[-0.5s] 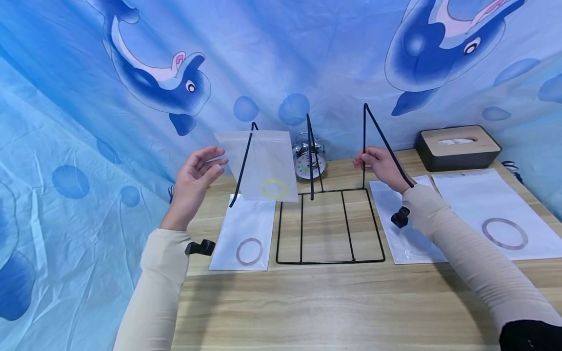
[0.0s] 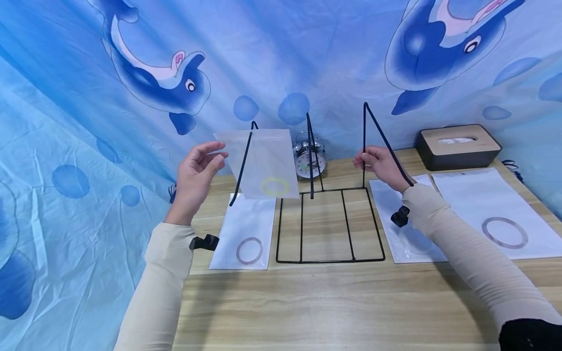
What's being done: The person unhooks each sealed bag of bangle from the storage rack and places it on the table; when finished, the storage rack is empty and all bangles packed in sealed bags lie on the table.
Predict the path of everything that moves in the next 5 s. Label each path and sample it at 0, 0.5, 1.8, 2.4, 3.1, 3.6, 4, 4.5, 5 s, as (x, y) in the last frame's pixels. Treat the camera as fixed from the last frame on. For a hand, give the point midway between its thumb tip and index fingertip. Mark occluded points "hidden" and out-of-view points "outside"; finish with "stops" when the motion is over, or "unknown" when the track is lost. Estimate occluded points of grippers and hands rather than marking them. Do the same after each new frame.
sealed plastic bag with yellow bangle: (263, 164) (262, 166) (260, 183) (257, 201) (250, 232) (239, 237) (224, 254) (198, 253) (186, 254)
left hand: (214, 149) (208, 130) (207, 158) (201, 175) (190, 198) (179, 204) (164, 213) (150, 218) (140, 215)

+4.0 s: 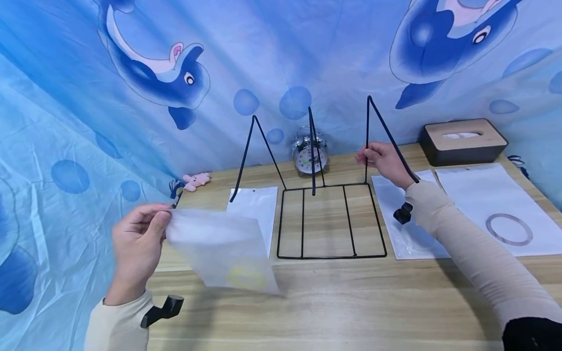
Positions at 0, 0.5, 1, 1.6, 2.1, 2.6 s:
sealed plastic bag with yellow bangle: (224, 252) (198, 250) (187, 250) (183, 238) (188, 230) (194, 229)
left hand: (163, 210) (149, 215) (140, 211) (147, 196) (155, 189) (166, 188)

